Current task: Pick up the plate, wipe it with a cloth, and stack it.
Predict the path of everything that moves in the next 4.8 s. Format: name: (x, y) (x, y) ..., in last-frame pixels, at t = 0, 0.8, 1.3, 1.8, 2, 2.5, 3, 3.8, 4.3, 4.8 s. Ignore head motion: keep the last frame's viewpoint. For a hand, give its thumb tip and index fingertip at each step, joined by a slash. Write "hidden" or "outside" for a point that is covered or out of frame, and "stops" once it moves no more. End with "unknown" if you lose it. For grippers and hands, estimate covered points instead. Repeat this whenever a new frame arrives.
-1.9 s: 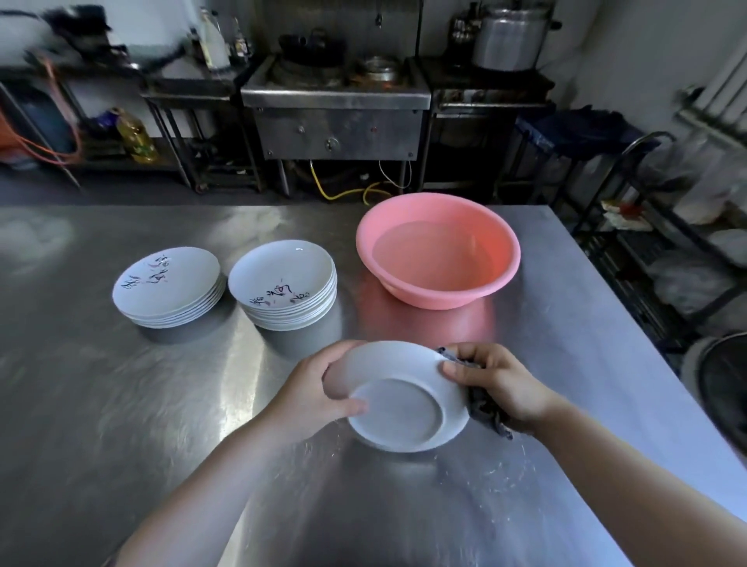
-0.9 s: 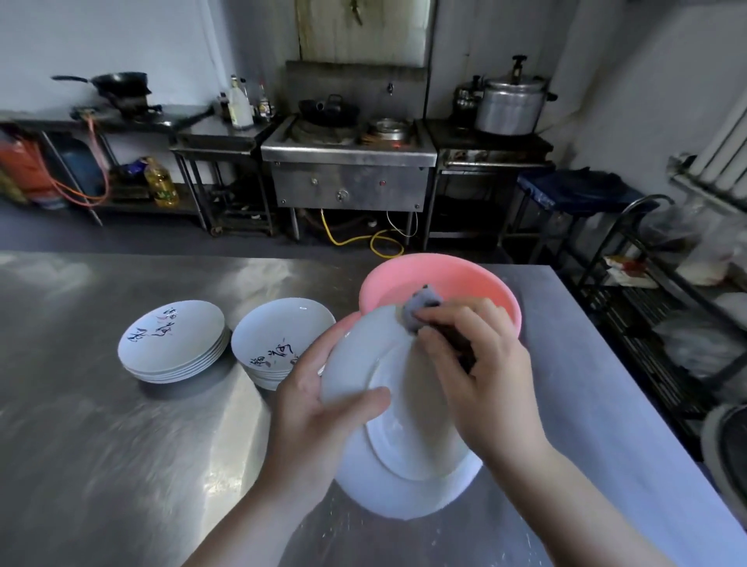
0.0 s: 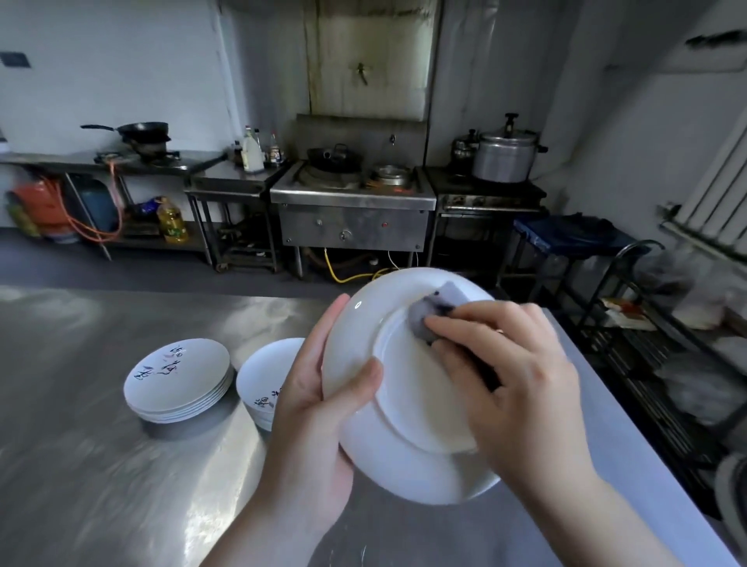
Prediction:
white plate with calligraphy: (414, 386) (414, 346) (400, 360) (409, 410) (414, 377) (408, 301) (428, 347) (403, 358) (390, 389) (390, 472)
gray cloth: (444, 316) (467, 292) (458, 249) (387, 285) (458, 258) (448, 310) (529, 291) (484, 320) (456, 361) (474, 427)
left hand: (390, 374)/(367, 297) (382, 332)/(341, 259) (364, 327)/(348, 250) (394, 351)/(405, 283) (382, 331)/(375, 262) (351, 283)/(307, 234) (379, 322)/(356, 267) (358, 336)/(338, 290) (351, 364)/(344, 323) (386, 453)/(407, 408)
right hand: (441, 340)/(429, 323) (447, 313)/(442, 285) (457, 274)/(444, 255) (405, 301)/(377, 302) (463, 278)/(445, 265) (448, 336)/(431, 315) (523, 300)/(512, 284) (479, 333)/(464, 319) (458, 376)/(442, 365) (432, 428)/(430, 418)

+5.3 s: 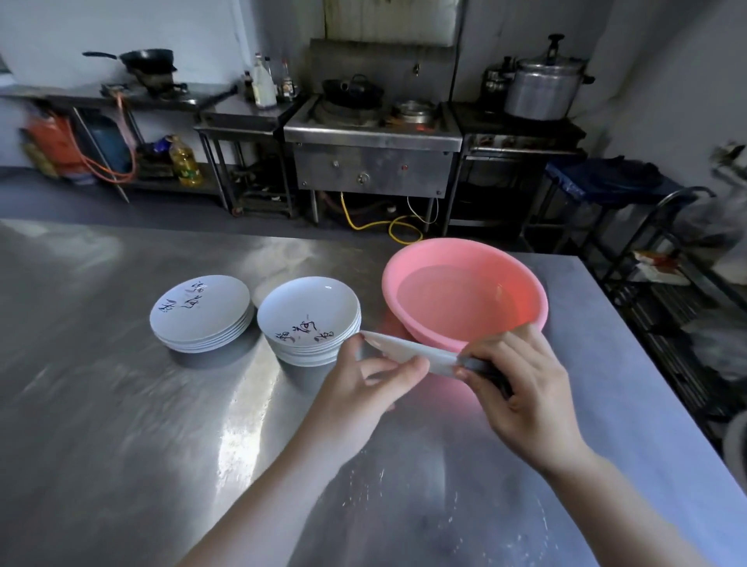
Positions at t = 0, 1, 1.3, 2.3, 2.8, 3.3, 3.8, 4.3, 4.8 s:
white plate with calligraphy: (418, 354) (294, 331) (292, 315) (307, 308) stops
white plate with calligraphy: (200, 309) (200, 309) (200, 309) (200, 309) (200, 309) (205, 308) (187, 305) (363, 426) (430, 497)
gray cloth: (484, 372) (374, 338) (364, 323) (346, 348) (283, 342) (286, 354) (297, 358) (445, 447) (477, 511)
left hand: (432, 360)/(395, 342) (264, 367)/(245, 315) (277, 342)/(253, 299) (301, 344)/(278, 303) (182, 330)/(164, 332) (173, 329)/(160, 333) (157, 331)/(134, 324) (313, 443)/(295, 427) (390, 519)/(373, 500)
right hand: (464, 356)/(466, 360) (363, 332)/(356, 331) (353, 320)/(346, 319) (340, 340)/(330, 335) (274, 336)/(267, 334) (278, 351)/(269, 342) (292, 352)/(279, 347) (433, 429)/(430, 428) (471, 492)/(466, 479)

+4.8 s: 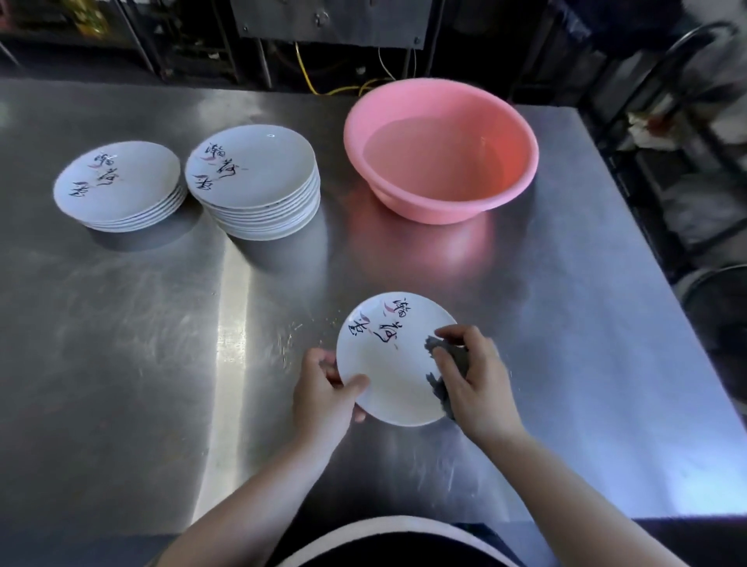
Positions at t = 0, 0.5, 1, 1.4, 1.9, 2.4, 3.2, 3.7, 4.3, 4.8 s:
white plate with calligraphy: (399, 358) (403, 359) (397, 362) (405, 370) (415, 383) (416, 377) (406, 374) (405, 354) (400, 344) (403, 346)
gray cloth: (446, 365) (379, 375) (398, 313) (406, 318) (408, 327) (412, 324) (410, 322) (411, 313) (399, 377) (403, 388)
left hand: (360, 379)/(341, 364) (338, 355)/(343, 341) (347, 310)/(345, 294) (347, 362)/(345, 353) (365, 387)/(346, 385) (356, 373)/(345, 373) (348, 355)/(344, 353) (356, 324)/(343, 332) (347, 327)/(334, 338) (360, 395)/(367, 374)
right hand: (441, 349)/(436, 337) (391, 398)/(378, 395) (410, 319)/(397, 307) (421, 344)/(404, 324) (426, 356)/(406, 337) (428, 350)/(408, 332) (425, 347)/(407, 333) (427, 329)/(407, 316) (409, 387)/(397, 384) (405, 414)/(406, 398)

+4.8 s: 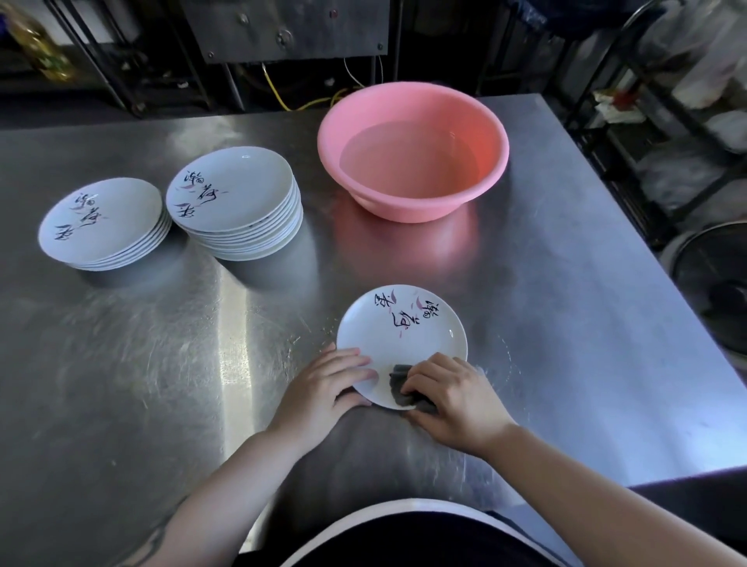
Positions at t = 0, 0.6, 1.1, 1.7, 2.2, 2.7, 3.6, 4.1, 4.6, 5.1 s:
white plate with calligraphy: (402, 346) (383, 339) (360, 324) (389, 252) (381, 248) (376, 199) (393, 204) (360, 154) (357, 117) (411, 199)
gray cloth: (406, 387) (470, 338) (470, 315) (452, 164) (432, 174) (402, 83) (415, 80) (490, 131) (420, 165) (348, 120)
left hand: (365, 399)/(370, 377) (363, 346)/(357, 272) (335, 336)/(313, 250) (373, 244)/(325, 160) (356, 247)/(312, 154) (344, 170)/(309, 71) (371, 200)/(356, 55) (307, 121)/(235, 63) (319, 109)/(242, 58) (389, 189)/(384, 65)
right hand: (411, 412)/(410, 397) (421, 300)/(416, 314) (421, 265)/(414, 277) (453, 180)/(429, 163) (402, 147)/(385, 123) (396, 107)/(376, 73) (398, 82)/(370, 62) (483, 119)/(467, 91) (429, 182)/(408, 157) (375, 120)/(340, 116)

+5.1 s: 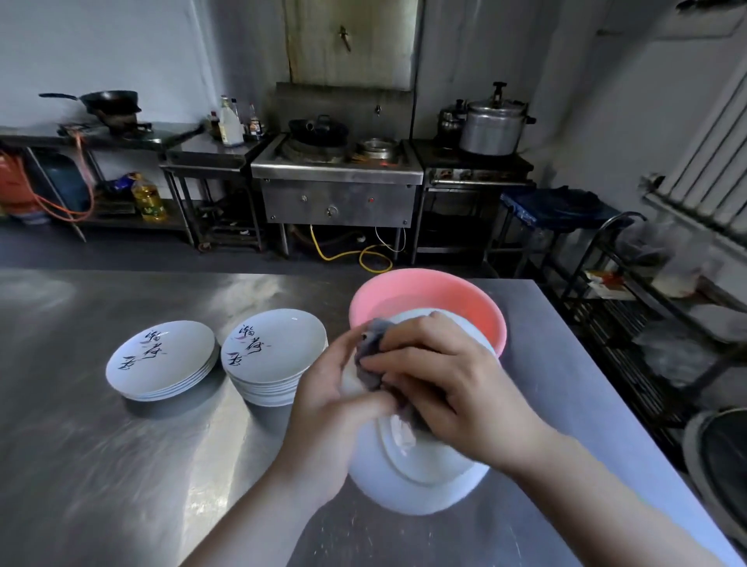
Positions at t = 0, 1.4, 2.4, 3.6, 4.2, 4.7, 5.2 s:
white plate with calligraphy: (418, 412) (385, 402) (388, 385) (372, 349) (374, 408) (374, 424) (372, 405)
gray cloth: (379, 354) (417, 356) (407, 368) (433, 402) (456, 394) (451, 440) (426, 443)
left hand: (403, 400)/(405, 325) (382, 396)/(376, 325) (364, 369)/(349, 328) (342, 343)/(328, 316) (360, 425)/(361, 387) (370, 446)/(383, 425) (366, 420)/(344, 397)
right hand: (397, 355)/(375, 351) (408, 338)/(399, 319) (399, 376)/(391, 357) (431, 381)/(431, 363) (445, 362)/(442, 340) (418, 416)/(413, 415) (408, 421)/(405, 423)

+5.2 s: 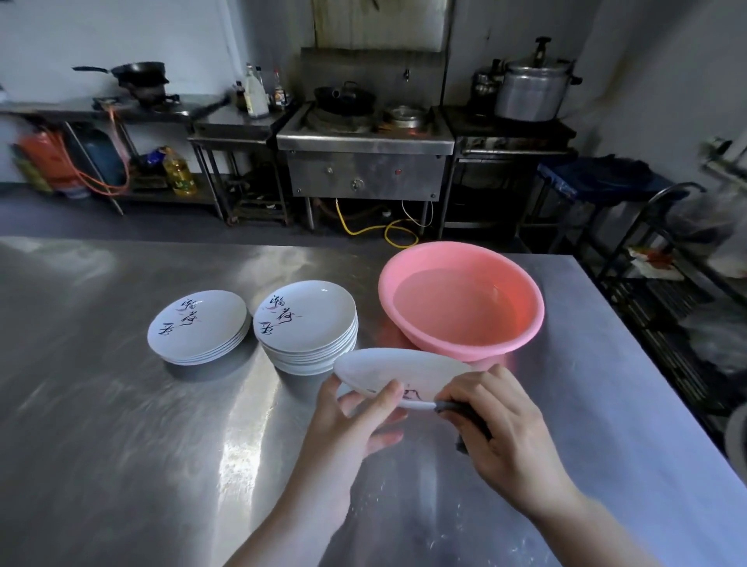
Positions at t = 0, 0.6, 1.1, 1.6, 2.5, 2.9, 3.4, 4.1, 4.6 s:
white plate with calligraphy: (409, 378) (302, 348) (282, 316) (291, 315) (303, 315) stops
white plate with calligraphy: (197, 324) (197, 324) (197, 324) (197, 324) (197, 324) (198, 323) (180, 338) (399, 506) (415, 534)
gray cloth: (465, 419) (396, 377) (353, 338) (339, 342) (235, 345) (231, 353) (249, 368) (477, 528) (451, 516)
left hand: (403, 392)/(378, 368) (293, 386)/(260, 332) (281, 350)/(251, 306) (290, 358)/(263, 307) (183, 346)/(156, 343) (178, 350)/(159, 345) (151, 371)/(126, 355) (354, 536)/(340, 501) (360, 517)/(347, 487)
right hand: (446, 396)/(443, 397) (379, 355)/(375, 343) (344, 324)/(339, 311) (331, 332)/(331, 317) (232, 334)/(223, 324) (228, 346)/(219, 333) (245, 356)/(240, 343) (480, 504)/(473, 476) (451, 524)/(442, 499)

